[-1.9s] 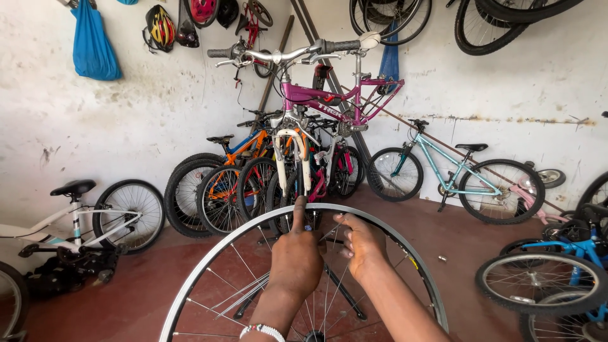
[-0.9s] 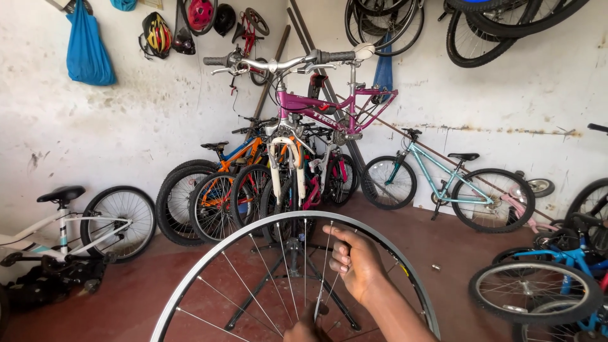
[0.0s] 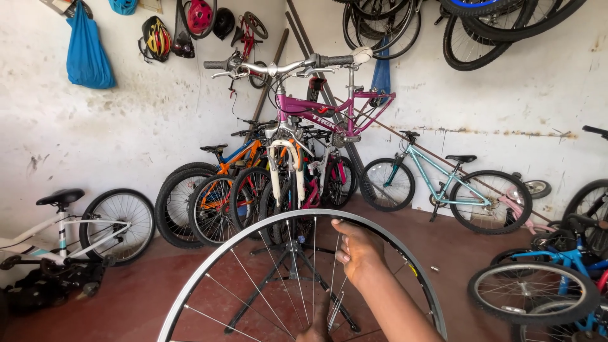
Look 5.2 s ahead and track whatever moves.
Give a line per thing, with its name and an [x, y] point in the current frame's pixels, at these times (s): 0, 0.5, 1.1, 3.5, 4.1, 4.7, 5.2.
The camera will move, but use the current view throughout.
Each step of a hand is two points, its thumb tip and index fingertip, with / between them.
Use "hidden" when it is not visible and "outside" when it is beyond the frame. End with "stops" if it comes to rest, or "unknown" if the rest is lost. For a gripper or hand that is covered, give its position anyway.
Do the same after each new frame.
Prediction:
silver-rimmed bicycle wheel without tire: [306, 309] [307, 308] [305, 309] [297, 307] [287, 304] stops
bunch of thin dark spokes: [334, 310] [336, 308] [340, 317] [316, 292] [301, 220] [298, 221] [302, 224]
left hand: [325, 330]/[322, 293] [320, 335]/[322, 287] [325, 321]/[325, 290] [303, 312]/[311, 289] [310, 228]/[306, 225] [308, 226]/[309, 234] [308, 230]/[307, 226]
right hand: [337, 223]/[348, 231] [336, 219]/[339, 221] [342, 222]/[342, 222] [332, 205]/[331, 207] [316, 205]/[315, 210] stops

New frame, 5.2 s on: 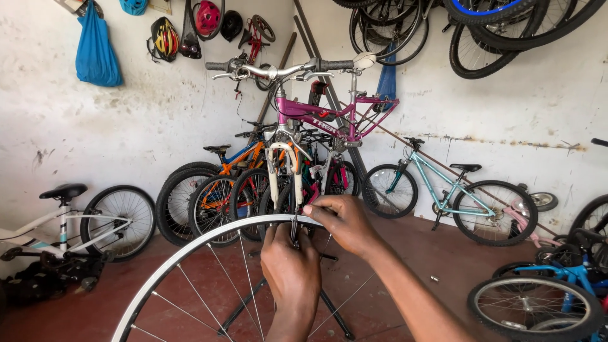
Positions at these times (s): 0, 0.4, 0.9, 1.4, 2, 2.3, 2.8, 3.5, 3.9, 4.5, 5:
silver-rimmed bicycle wheel without tire: [274, 311] [274, 309] [276, 310] [273, 317] [275, 316] [279, 318] [284, 314] [286, 329] [290, 333] [294, 333] [289, 337]
bunch of thin dark spokes: [295, 230] [286, 226] [295, 229] [297, 230] [291, 225] [295, 224] [299, 276] [250, 340] [260, 322] outside outside
left hand: [300, 237]/[299, 232] [298, 232]/[299, 235] [302, 238]/[296, 236] [300, 234]/[303, 234] [303, 229]/[306, 241] [303, 225]/[307, 241] [301, 294]/[304, 295] [255, 331]/[273, 330] [272, 308]/[295, 311] [269, 302]/[293, 308] [263, 299]/[294, 309]
right hand: [308, 211]/[308, 218] [309, 210]/[309, 218] [308, 210]/[310, 219] [309, 210]/[310, 217] [311, 208]/[318, 224] [314, 205]/[314, 219] [326, 205]/[323, 213] [326, 196]/[324, 208] [402, 181]/[391, 186] outside outside

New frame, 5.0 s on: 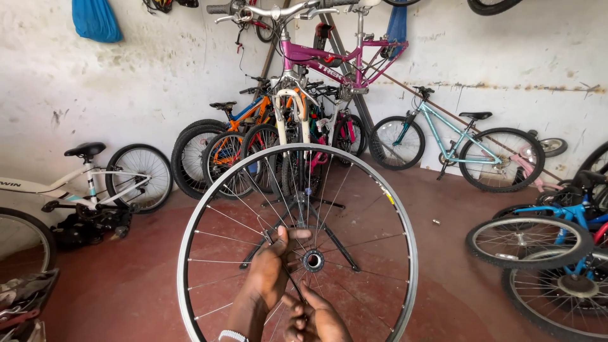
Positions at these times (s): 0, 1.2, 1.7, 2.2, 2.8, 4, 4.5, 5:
bunch of thin dark spokes: [288, 276] [265, 315] [306, 292] [306, 299] [312, 296] [304, 289] stops
left hand: [280, 228]/[308, 237] [271, 240]/[310, 242] [307, 249]/[309, 272] [319, 256]/[314, 268] [313, 254]/[313, 259] [304, 252]/[309, 254] [302, 249]/[309, 252] [301, 246]/[309, 250]
right hand: [307, 286]/[286, 297] [305, 289]/[296, 296] [315, 274]/[319, 278] [312, 274]/[311, 280] [310, 271]/[316, 290] [318, 273]/[317, 278] [321, 272]/[320, 279] [321, 288]/[317, 310]

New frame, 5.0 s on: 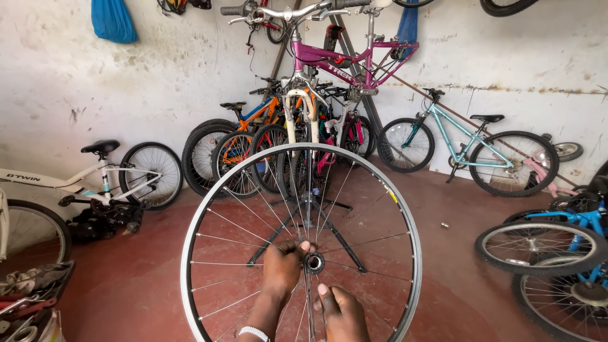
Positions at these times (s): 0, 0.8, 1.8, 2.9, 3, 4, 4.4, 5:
bunch of thin dark spokes: [309, 290] [307, 288] [305, 291] [305, 289] [305, 290] [274, 241] [264, 218] [257, 224]
left hand: [306, 245]/[314, 250] [306, 247]/[313, 252] [305, 250]/[311, 255] [306, 256]/[313, 262] [306, 255]/[313, 262] [274, 235]/[285, 236] [259, 214]/[270, 208] [228, 208]/[256, 215]
right hand: [325, 289]/[321, 311] [321, 262]/[318, 279] [324, 255]/[318, 278] [326, 254]/[321, 256] [323, 253]/[321, 256] [326, 251]/[318, 270] [319, 261]/[318, 280] [319, 262]/[323, 278]

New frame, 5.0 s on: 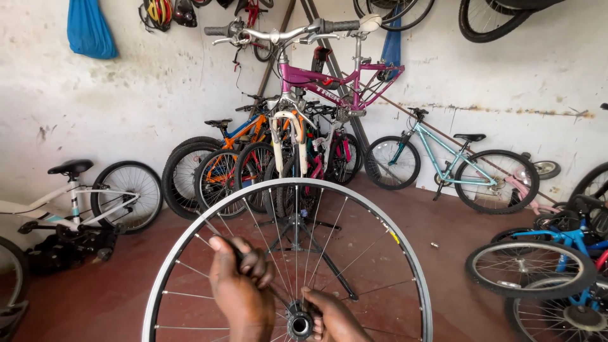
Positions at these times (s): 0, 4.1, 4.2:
silver-rimmed bicycle wheel without tire: [293, 293] [298, 270] [297, 274]
bunch of thin dark spokes: [242, 261] [300, 201] [301, 201]
left hand: [210, 244]/[241, 251] [317, 212]/[320, 209] [318, 210]/[319, 209]

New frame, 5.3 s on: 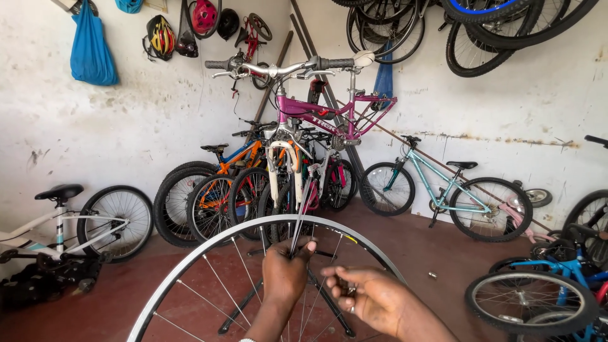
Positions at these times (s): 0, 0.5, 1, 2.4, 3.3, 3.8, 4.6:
silver-rimmed bicycle wheel without tire: [281, 310] [279, 310] [282, 306] [297, 322] [298, 321] stops
bunch of thin dark spokes: [296, 236] [297, 237] [286, 243] [287, 250] [292, 248] stops
left hand: [311, 247]/[312, 245] [322, 250]/[326, 244] [316, 245]/[323, 242] [316, 252]/[320, 233] [322, 256]/[326, 238] stops
right hand: [340, 273]/[326, 274] [359, 239]/[342, 241] [367, 210]/[348, 208] [341, 211]/[334, 210] [339, 228]/[331, 223] [344, 231]/[333, 227] [346, 230]/[335, 228]

